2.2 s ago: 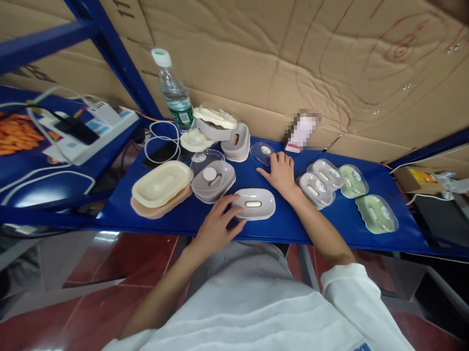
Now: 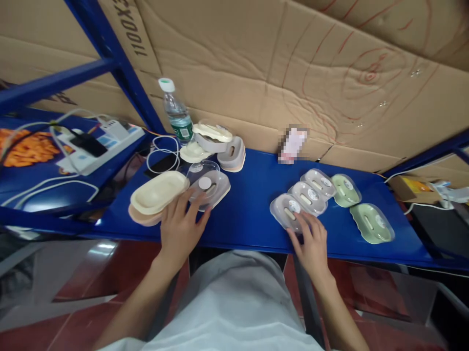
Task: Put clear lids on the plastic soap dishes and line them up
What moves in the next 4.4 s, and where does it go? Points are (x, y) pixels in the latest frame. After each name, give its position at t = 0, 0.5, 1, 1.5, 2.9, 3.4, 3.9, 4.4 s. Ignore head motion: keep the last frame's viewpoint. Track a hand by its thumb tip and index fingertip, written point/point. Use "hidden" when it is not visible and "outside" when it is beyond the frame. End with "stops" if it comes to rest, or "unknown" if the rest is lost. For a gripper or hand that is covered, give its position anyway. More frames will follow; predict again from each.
gray slotted soap dish: (288, 213) (298, 201) (303, 202) stops
clear lid with sticker: (290, 209) (299, 197) (304, 198) stops
gray slotted soap dish: (210, 189) (210, 189) (212, 192) (216, 180) (247, 216) (246, 220) (237, 218) (242, 220)
clear lid with sticker: (205, 182) (235, 197) (259, 202) (266, 193) (266, 193) (266, 193) (266, 197) (242, 215)
cream soap dish base: hidden hidden hidden (229, 201) (245, 235) (245, 223) (237, 220) hidden
left hand: (207, 206)/(205, 196) (222, 222)/(225, 220) (218, 211)/(219, 196) (216, 199)/(219, 188) (228, 232)/(239, 224) (232, 240)/(239, 234) (228, 234)/(228, 224) (235, 234)/(232, 206)
right hand: (289, 231)/(293, 215) (283, 216)/(284, 198) (263, 203)/(264, 186) (239, 224)/(231, 208) (262, 238)/(262, 218) (260, 243)/(252, 234) (265, 211)/(271, 196) (254, 238)/(245, 220)

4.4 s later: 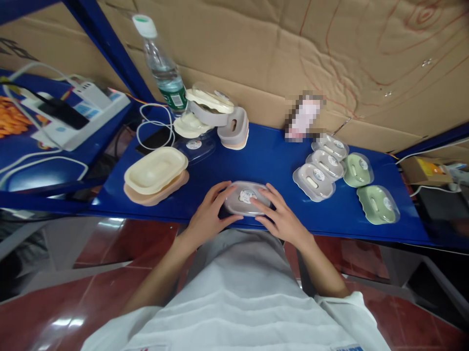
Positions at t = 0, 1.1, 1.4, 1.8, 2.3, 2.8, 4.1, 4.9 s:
gray slotted soap dish: (247, 202) (245, 198) (251, 198) (250, 199) (332, 171) (347, 171) stops
clear lid with sticker: (247, 197) (245, 193) (251, 193) (250, 194) (334, 166) (349, 167) stops
gray slotted soap dish: (234, 127) (234, 127) (234, 127) (234, 127) (234, 127) (237, 137) (260, 192) (282, 191)
cream soap dish base: hidden hidden hidden hidden hidden hidden (251, 162) (245, 177)
peach slotted soap dish: (237, 145) (237, 145) (237, 145) (237, 145) (237, 145) (237, 145) (237, 150) (236, 167)
left hand: (240, 215)/(236, 186) (235, 211)/(234, 187) (238, 211)/(238, 188) (237, 211)/(238, 188) (241, 169)/(243, 147) (235, 158)/(233, 146) (227, 162)/(233, 156) (231, 191)/(233, 189)
right hand: (259, 218)/(250, 201) (255, 214)/(246, 195) (261, 211)/(254, 194) (260, 212)/(253, 194) (328, 186)/(342, 169) (298, 201)/(310, 184) (268, 204)/(268, 196) (280, 205)/(282, 192)

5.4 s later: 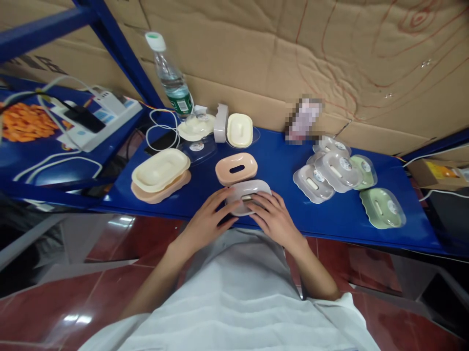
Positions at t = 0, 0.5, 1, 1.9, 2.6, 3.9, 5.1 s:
gray slotted soap dish: (248, 196) (248, 195) (247, 193) (235, 195) (233, 194) (252, 207) (400, 210)
cream soap dish base: (247, 199) (248, 196) (248, 193) (236, 195) (236, 194) hidden hidden
clear lid with sticker: (252, 136) (252, 136) (252, 136) (252, 136) (240, 135) (253, 203) (403, 206)
left hand: (234, 215)/(242, 202) (236, 212)/(240, 205) (235, 210)/(239, 202) (226, 209)/(225, 204) (227, 209)/(226, 202) (239, 217)/(244, 197) (239, 210)/(244, 199)
right hand: (252, 215)/(244, 204) (263, 205)/(256, 192) (295, 141)/(295, 143) (257, 175)/(248, 167) (256, 130)/(254, 132) (251, 225)/(245, 201) (387, 208)/(422, 208)

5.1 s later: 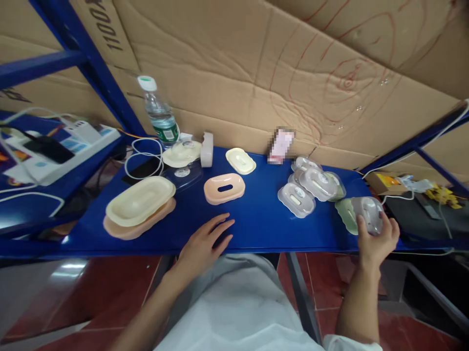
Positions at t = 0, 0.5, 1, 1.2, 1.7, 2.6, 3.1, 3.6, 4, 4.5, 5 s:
gray slotted soap dish: (367, 215) (349, 184) (344, 183) stops
clear lid with sticker: (369, 212) (350, 182) (345, 179) stops
peach slotted soap dish: (224, 188) (224, 188) (224, 188) (223, 198) (222, 198) (214, 214) (211, 210) (222, 211) (254, 216) (250, 216) (250, 211)
cream soap dish base: (240, 161) (240, 161) (240, 161) (240, 161) (240, 161) (238, 158) (246, 186) (254, 217) (255, 229) (251, 218) (252, 213)
clear lid with sticker: hidden hidden hidden hidden hidden (191, 150) (191, 150) (191, 150) (191, 150) (191, 150) (214, 150)
gray slotted soap dish: (207, 150) (207, 150) (207, 150) (207, 150) (206, 146) (206, 188) stops
left hand: (230, 234)/(235, 221) (211, 224)/(219, 221) (214, 209)/(216, 200) (214, 211)/(214, 207) (214, 213)/(216, 207) (207, 231)/(211, 221) (206, 227)/(209, 218) (217, 230)/(217, 222) (255, 237)/(252, 226) (230, 229)/(239, 216) (240, 151)/(230, 148)
right hand: (358, 215)/(382, 211) (339, 184)/(356, 179) (339, 201)/(366, 189) (308, 194)/(311, 182) (206, 156)/(208, 156) (234, 177)/(233, 167) (260, 196)/(255, 193) (262, 196)/(256, 192) (264, 229)/(258, 209) (260, 229)/(255, 213) (261, 226)/(257, 210)

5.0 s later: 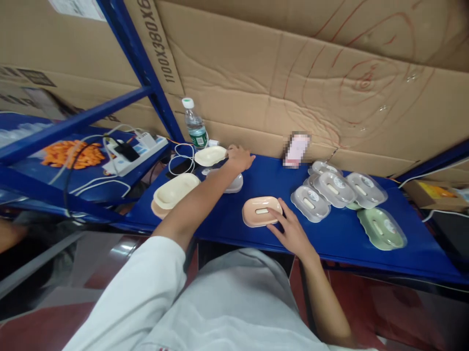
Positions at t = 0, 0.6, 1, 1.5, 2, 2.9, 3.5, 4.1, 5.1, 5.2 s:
peach slotted soap dish: (262, 211) (263, 212) (263, 210) (267, 210) (266, 211) (266, 212) (263, 216) (366, 249) (354, 228) (354, 228)
clear lid with sticker: (234, 154) (259, 170) (272, 188) (266, 205) (266, 205) (266, 208) (264, 213) (369, 245) (356, 224) (356, 224)
gray slotted soap dish: (232, 182) (232, 182) (232, 182) (232, 182) (232, 182) (232, 182) (221, 185) (258, 169) stops
left hand: (255, 155)/(247, 153) (265, 175)/(261, 163) (279, 194)/(273, 183) (271, 222)/(273, 204) (272, 224)/(275, 205) (272, 224)/(274, 203) (233, 206)/(233, 193) (263, 195)/(273, 178) (180, 207)/(177, 198) (175, 207)/(173, 199)
right hand: (270, 225)/(268, 210) (271, 225)/(268, 210) (271, 222)/(283, 198) (275, 222)/(277, 205) (275, 224)/(275, 203) (275, 225)/(276, 203) (270, 232)/(274, 211) (358, 261)/(390, 256) (283, 234)/(281, 221) (282, 234)/(280, 222)

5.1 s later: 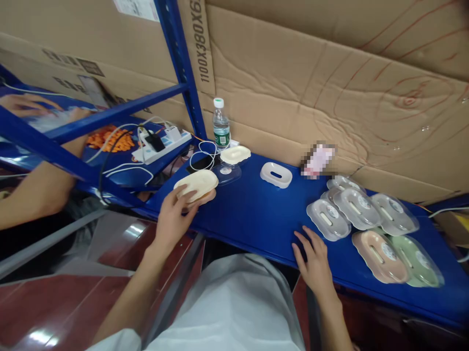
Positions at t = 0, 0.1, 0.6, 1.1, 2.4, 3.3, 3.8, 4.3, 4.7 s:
gray slotted soap dish: (276, 175) (276, 175) (276, 175) (276, 175) (253, 208) (258, 205) (258, 205) (261, 206) (263, 203)
cream soap dish base: (196, 184) (197, 186) (203, 190) (253, 216) (253, 209) (258, 206) (256, 206) hidden hidden
cream soap dish base: (235, 154) (235, 154) (235, 154) (235, 154) (235, 154) (246, 156) (266, 168) stops
clear lid with sticker: (228, 171) (228, 171) (228, 171) (228, 171) (230, 172) (230, 164) (240, 165) (260, 200) (264, 197)
left hand: (198, 203)/(197, 194) (193, 202)/(192, 194) (199, 209)/(199, 205) (239, 226)/(241, 224) (234, 173)/(232, 160) (244, 166)/(237, 149) (239, 170)/(239, 163) (255, 217)/(260, 208) (255, 216)/(263, 202)
right hand: (296, 247)/(295, 233) (295, 247)/(294, 234) (294, 247)/(293, 234) (285, 208)/(283, 192) (261, 224)/(253, 217) (264, 221)/(257, 213) (262, 222)/(258, 205) (268, 216)/(262, 203) (272, 211)/(266, 197)

